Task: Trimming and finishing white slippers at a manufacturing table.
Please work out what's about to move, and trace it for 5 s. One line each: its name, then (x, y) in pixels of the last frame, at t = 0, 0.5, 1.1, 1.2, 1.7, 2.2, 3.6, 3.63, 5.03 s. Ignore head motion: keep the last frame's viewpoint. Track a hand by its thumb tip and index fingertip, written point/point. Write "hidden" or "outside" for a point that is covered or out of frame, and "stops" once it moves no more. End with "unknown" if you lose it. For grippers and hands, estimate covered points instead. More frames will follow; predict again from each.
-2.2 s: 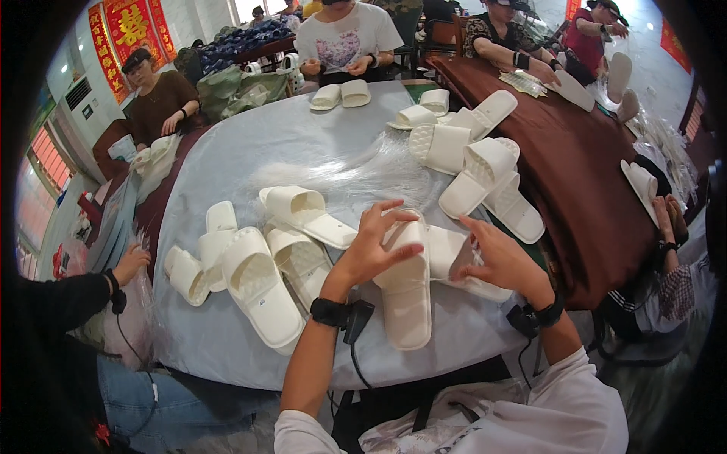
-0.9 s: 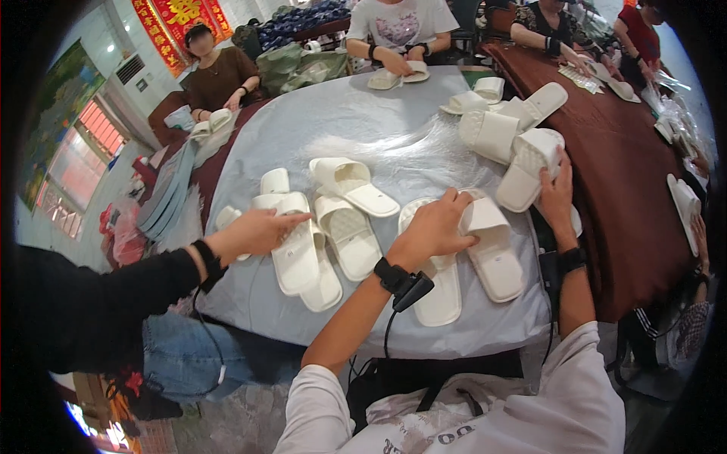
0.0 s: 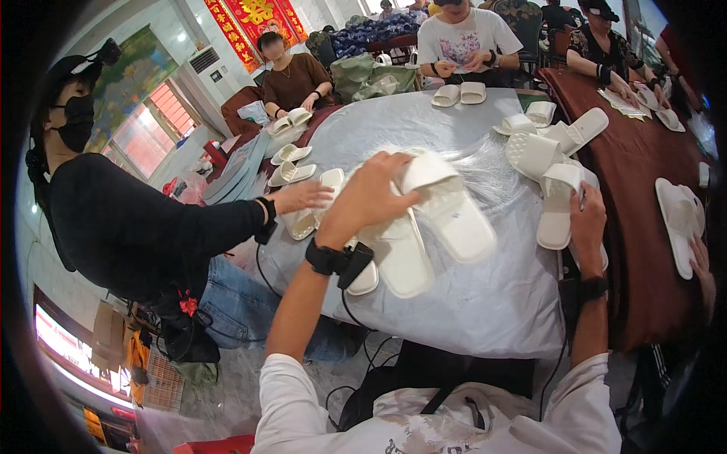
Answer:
white slipper: (395, 241) (372, 236) (283, 202) stops
white slipper: (449, 207) (414, 212) (301, 178) stops
white slipper: (558, 204) (557, 188) (470, 252) (471, 251) (489, 234) (486, 195) (433, 285) (432, 285) (440, 269)
white slipper: (592, 221) (585, 197) (523, 250) (525, 249) (533, 243) (518, 242) (521, 279) (521, 279) (482, 284)
left hand: (418, 198)/(413, 161) (390, 201)/(387, 171) (360, 189)/(358, 176) (384, 192)/(382, 177) (463, 227)/(460, 193) (471, 194)/(463, 182) (441, 273)/(455, 238) (442, 273)/(455, 238) (456, 311)/(461, 278)
right hand: (578, 192)/(584, 182) (576, 181)/(574, 175) (493, 237)/(481, 221) (492, 239)/(481, 223) (524, 222)/(520, 200) (534, 217)/(533, 213) (515, 248)/(516, 231) (512, 256)/(514, 235) (482, 251)/(482, 239)

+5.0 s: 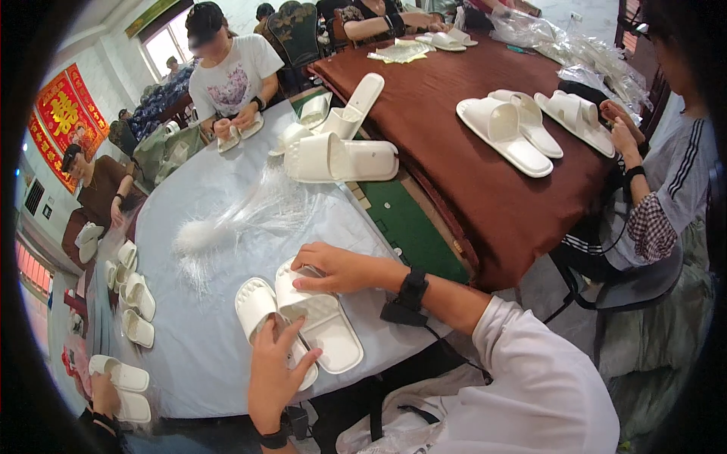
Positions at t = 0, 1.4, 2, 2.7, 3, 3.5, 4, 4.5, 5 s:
white slipper: (270, 329) (199, 364) (162, 369) stops
white slipper: (318, 318) (245, 355) (187, 356) (176, 354) stops
white slipper: (503, 136) (510, 130) (478, 133) (352, 222) (213, 346) (177, 367) (160, 355) stops
white slipper: (530, 123) (529, 110) (498, 110) (351, 168) (223, 294) (199, 345) (197, 330) (199, 321) (197, 330)
thin clear plastic tie: hidden hidden hidden hidden hidden hidden (300, 226) (300, 210) (310, 203)
left hand: (316, 353)/(298, 323) (273, 355)/(247, 334) (210, 363)/(196, 354) (200, 374)/(199, 368) (250, 381)/(220, 359) (204, 396)/(185, 390) (250, 353)/(238, 336) (231, 335)/(216, 319) (277, 225)/(280, 214)
right hand: (301, 288)/(298, 273) (514, 125)/(514, 113) (485, 123)/(483, 120) (376, 204)/(360, 168) (240, 332)/(213, 305) (210, 330)/(198, 333) (302, 225)/(305, 217) (300, 211)/(307, 210) (322, 168)/(322, 169)

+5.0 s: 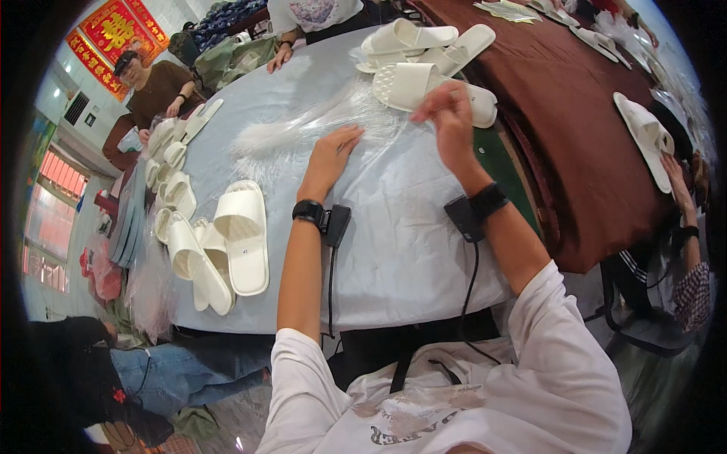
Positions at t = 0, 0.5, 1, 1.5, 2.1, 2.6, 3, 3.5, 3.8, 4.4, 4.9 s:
white slipper: (644, 138) (644, 138) (644, 138) (644, 138) (644, 138) (644, 138) (644, 138) (475, 159) (365, 246) (357, 231) (377, 235)
white slipper: hidden (580, 106) (580, 106) (580, 106) (580, 106) (580, 106) (572, 112) (555, 111) (416, 168) (390, 177) (400, 174)
thin clear plastic tie: (407, 123) (507, 99) (428, 117) (468, 152) (444, 194) (558, 124) hidden hidden hidden (432, 194) hidden
left hand: (360, 139)/(364, 129) (358, 135)/(361, 127) (368, 144)/(377, 130) (361, 139)/(363, 126) (432, 190)/(416, 201) (435, 177)/(425, 196) (491, 193)/(499, 174) (465, 145)/(452, 116) (347, 212)/(330, 192) (338, 198)/(317, 179) (316, 203)/(323, 201)
right hand: (430, 91)/(429, 92) (554, 67)/(552, 70) (485, 108)/(483, 90) (502, 132)/(505, 123) (455, 208)/(472, 204) (563, 113)/(569, 121) (544, 112)/(549, 120) (518, 117)/(518, 126) (383, 186)/(379, 179) (437, 200)/(437, 198) (410, 231)/(411, 229)

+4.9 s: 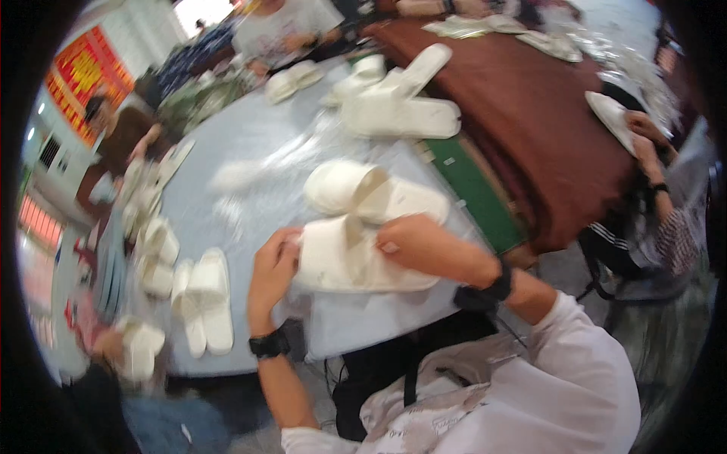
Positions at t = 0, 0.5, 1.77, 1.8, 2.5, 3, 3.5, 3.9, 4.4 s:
white slipper: (361, 255) (355, 261) (347, 290) stops
white slipper: (377, 194) (377, 194) (377, 194) (377, 194) (368, 209) (376, 204) (378, 207) (376, 232) (379, 246)
thin clear plastic tie: hidden hidden (300, 238) (303, 238) (312, 200) (319, 211) (319, 208) (295, 194) (301, 184)
left hand: (296, 240)/(302, 238) (303, 246)/(309, 235) (260, 227)/(265, 225) (254, 226)/(259, 223) (315, 206)/(315, 201) (328, 219)/(330, 210) (329, 212)/(331, 206) (291, 181)/(295, 187) (292, 177)/(300, 184)
right hand: (388, 251)/(388, 250) (338, 246)/(344, 244) (360, 252)/(362, 245) (362, 247)/(364, 241) (368, 214)/(369, 208) (355, 209)/(356, 204) (355, 209)/(356, 204) (359, 249)/(364, 248) (300, 190)/(310, 200)

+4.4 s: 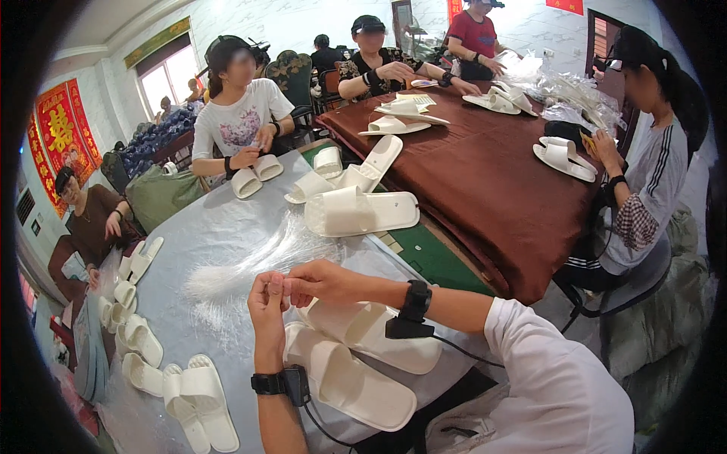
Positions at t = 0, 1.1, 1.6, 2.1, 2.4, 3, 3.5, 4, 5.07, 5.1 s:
thin clear plastic tie: (285, 281) (290, 271) (292, 274) (293, 277) (293, 278) (291, 282) (297, 281) stops
left hand: (275, 275)/(283, 281) (282, 274)/(281, 269) (285, 274)/(288, 271) (286, 277)/(294, 274) (286, 277)/(292, 276) (279, 278)/(289, 276) (289, 281)/(298, 282) (294, 283)/(301, 282) stops
right hand: (285, 288)/(295, 296) (299, 269)/(296, 276) (299, 273)/(298, 279) (298, 279)/(299, 285) (299, 280)/(300, 289) (297, 281)/(297, 287) (302, 280)/(304, 288) stops

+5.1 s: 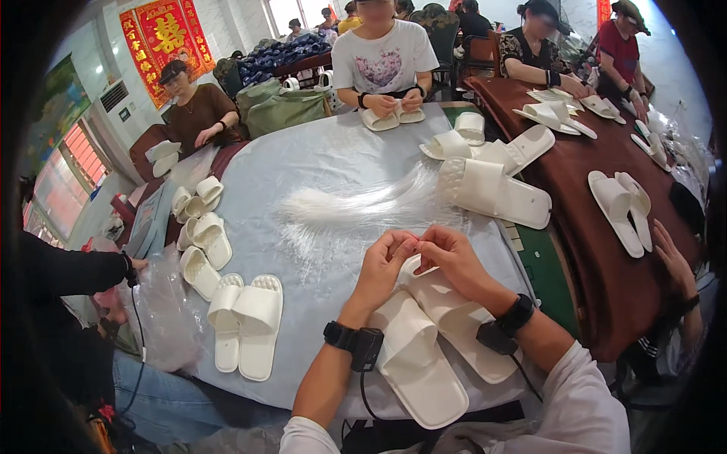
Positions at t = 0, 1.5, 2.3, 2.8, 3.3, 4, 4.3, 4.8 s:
left hand: (411, 241)/(416, 240) (399, 243)/(404, 243) (396, 240)/(403, 244) (400, 241)/(404, 243) (402, 245)/(406, 246) (403, 243)/(408, 242) (391, 236)/(398, 237) (397, 241)/(401, 243)

